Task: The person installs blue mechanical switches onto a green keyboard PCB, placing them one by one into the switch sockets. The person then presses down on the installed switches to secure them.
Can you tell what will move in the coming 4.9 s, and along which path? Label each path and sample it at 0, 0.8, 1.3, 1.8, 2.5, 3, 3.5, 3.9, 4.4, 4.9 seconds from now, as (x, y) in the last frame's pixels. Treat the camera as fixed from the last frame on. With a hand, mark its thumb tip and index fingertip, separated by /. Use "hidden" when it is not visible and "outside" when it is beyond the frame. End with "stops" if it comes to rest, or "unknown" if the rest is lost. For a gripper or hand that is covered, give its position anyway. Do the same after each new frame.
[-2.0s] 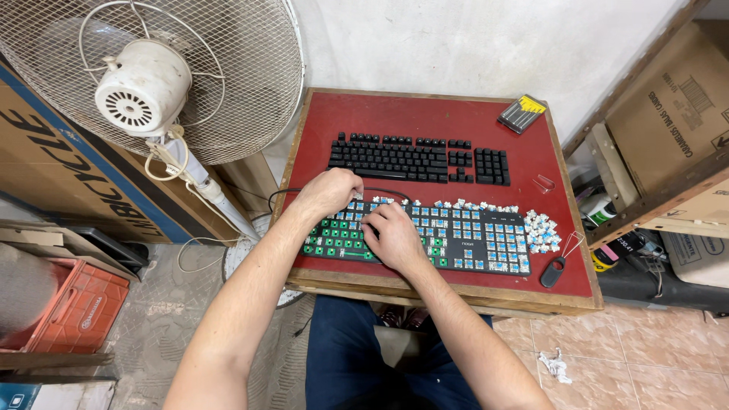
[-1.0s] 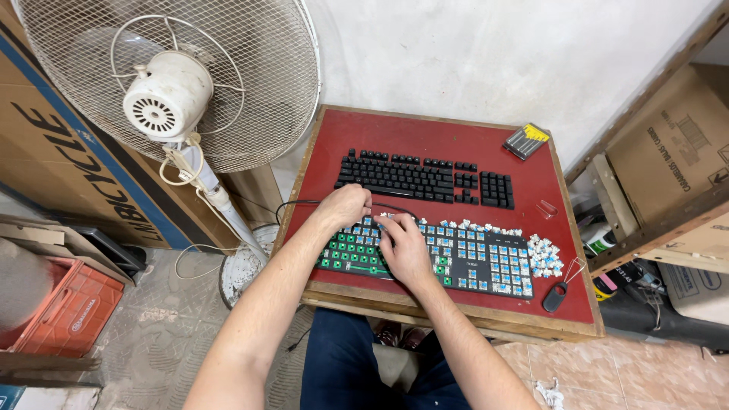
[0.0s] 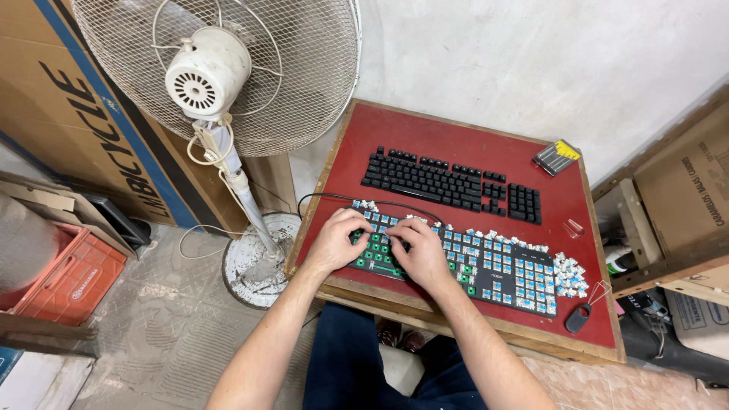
blue mechanical switch: hidden hidden hidden hidden hidden (375, 207) (379, 206) (386, 222) (362, 224) (356, 227)
left hand: (366, 235)/(373, 231) (365, 237)/(367, 232) (365, 237)/(368, 234) (365, 236)/(368, 234) (366, 234)/(366, 235) (373, 202)/(376, 203) (377, 206)/(380, 206) (384, 224)/(391, 214) (352, 227)/(359, 221) (344, 230)/(348, 229)
right hand: (392, 237)/(386, 233) (376, 237)/(378, 234) (374, 235)/(378, 236) (375, 238)/(380, 236) (386, 228)/(384, 217) (385, 228)/(383, 218) (384, 229)/(387, 214) (385, 228)/(386, 218) (366, 230)/(364, 224) (362, 233)/(362, 230)

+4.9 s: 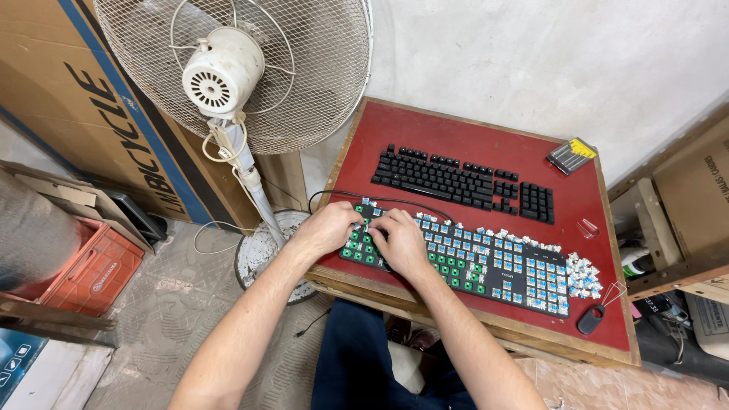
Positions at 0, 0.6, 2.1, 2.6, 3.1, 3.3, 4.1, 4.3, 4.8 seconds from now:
blue mechanical switch: (366, 200) (366, 200) (369, 202) (358, 206) (356, 207) (356, 207) (354, 208) (354, 211) (350, 216)
left hand: (354, 228)/(358, 226) (350, 228)/(361, 225) (360, 199)/(369, 202) (354, 208)/(360, 205) (354, 206)/(367, 205) (356, 206)/(374, 204) (351, 210)/(359, 207) (352, 214)/(362, 210) (349, 220)/(350, 217)

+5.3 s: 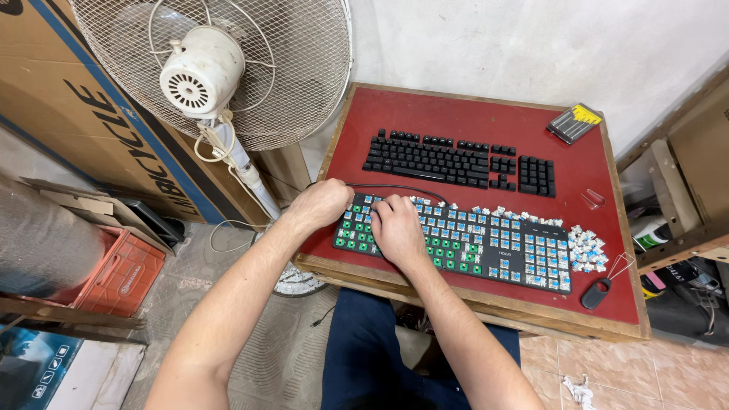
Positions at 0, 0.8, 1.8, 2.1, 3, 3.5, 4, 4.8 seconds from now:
blue mechanical switch: hidden hidden hidden hidden (577, 229) (506, 220) (472, 235) (472, 246)
left hand: (348, 205)/(349, 207) (349, 206)/(348, 207) (369, 196)/(372, 194) (371, 196)/(373, 196) (373, 196)/(375, 195) (370, 196)/(372, 194) stops
right hand: (373, 213)/(374, 209) (372, 215)/(374, 209) (388, 222)/(381, 215) (490, 239)/(483, 230) (582, 230)/(575, 225) (510, 227)/(503, 216) (482, 244)/(473, 237) (482, 250)/(478, 250)

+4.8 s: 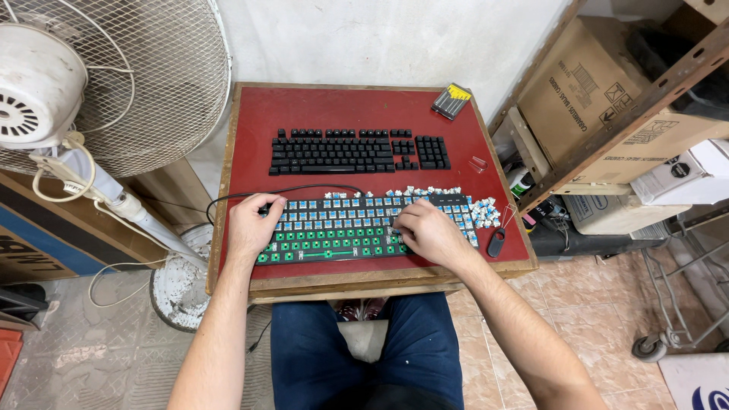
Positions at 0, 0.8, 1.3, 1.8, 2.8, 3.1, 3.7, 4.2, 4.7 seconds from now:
blue mechanical switch: hidden hidden hidden hidden hidden hidden (413, 212) (390, 227) (376, 230)
right hand: (404, 230)/(401, 230) (399, 233)/(393, 229) (401, 232)/(392, 227) (396, 227)/(389, 226) (404, 231)/(393, 225) (402, 229)/(394, 229) (426, 214)/(416, 211) (400, 233)/(390, 227) (383, 233)/(377, 232)

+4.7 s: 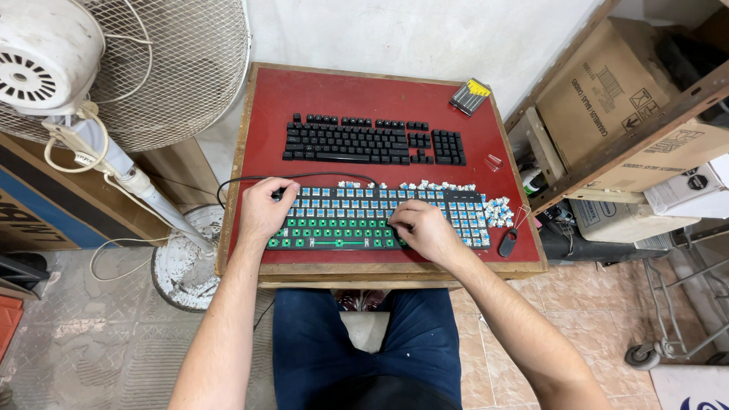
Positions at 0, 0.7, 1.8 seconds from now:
right hand: (396, 225)/(390, 224) (395, 223)/(389, 212) (390, 218)/(380, 214)

